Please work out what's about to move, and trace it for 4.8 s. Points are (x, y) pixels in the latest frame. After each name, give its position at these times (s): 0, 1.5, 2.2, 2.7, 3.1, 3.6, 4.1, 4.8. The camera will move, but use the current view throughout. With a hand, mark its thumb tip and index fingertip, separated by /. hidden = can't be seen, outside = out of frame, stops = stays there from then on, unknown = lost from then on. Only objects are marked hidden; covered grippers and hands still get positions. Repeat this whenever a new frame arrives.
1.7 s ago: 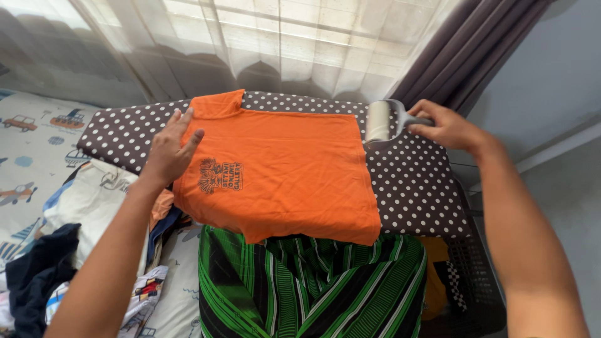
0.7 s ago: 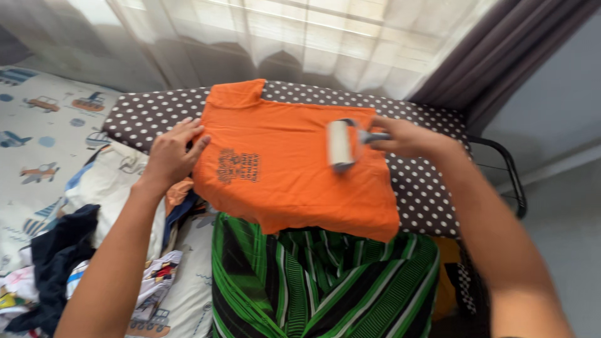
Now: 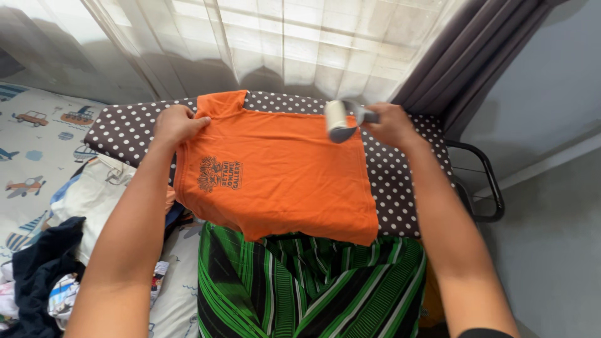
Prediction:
orange T-shirt: (277, 171) (265, 144) (265, 144) (265, 144) (265, 144) (265, 144) (259, 146) (257, 146)
lint roller with gray handle: (345, 119) (350, 138) (210, 109) (356, 131) (309, 130) (346, 157) (282, 145) (268, 138)
left hand: (208, 119)/(193, 123) (197, 179)/(191, 151) (199, 177)/(192, 153) (191, 173)/(187, 152) (190, 171)/(179, 153) (184, 194)/(186, 190) (179, 178)/(166, 183) (172, 180)/(175, 194)
right hand: (361, 124)/(364, 116) (374, 142)/(368, 129) (233, 112)/(225, 100) (381, 139)/(376, 124) (338, 130)/(331, 121) (373, 163)/(364, 151) (305, 152)/(297, 137) (294, 144)/(285, 128)

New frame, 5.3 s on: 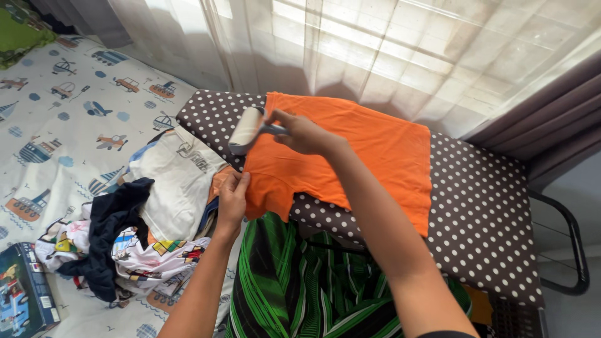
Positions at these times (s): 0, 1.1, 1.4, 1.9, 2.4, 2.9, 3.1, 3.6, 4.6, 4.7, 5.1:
lint roller with gray handle: (253, 130) (348, 167) (386, 189) (305, 168) (376, 187) (378, 193) (444, 224) (366, 188) (304, 166) (318, 169) (299, 163)
left hand: (246, 173)/(248, 185) (285, 197)/(280, 181) (281, 201)/(279, 196) (279, 202)/(277, 197) (278, 199)/(274, 194) (280, 173)/(278, 155) (282, 169)/(277, 141) (276, 169)/(270, 138) (242, 172)/(241, 178) (239, 175)/(247, 179) (229, 173)/(238, 179)
right hand: (274, 140)/(269, 122) (377, 176)/(368, 160) (415, 203)/(408, 188) (328, 177)/(324, 161) (408, 203)/(402, 188) (406, 209)/(400, 193) (479, 242)/(466, 222) (393, 206)/(386, 187) (324, 176)/(312, 156) (340, 181)/(330, 159) (326, 175)/(311, 151)

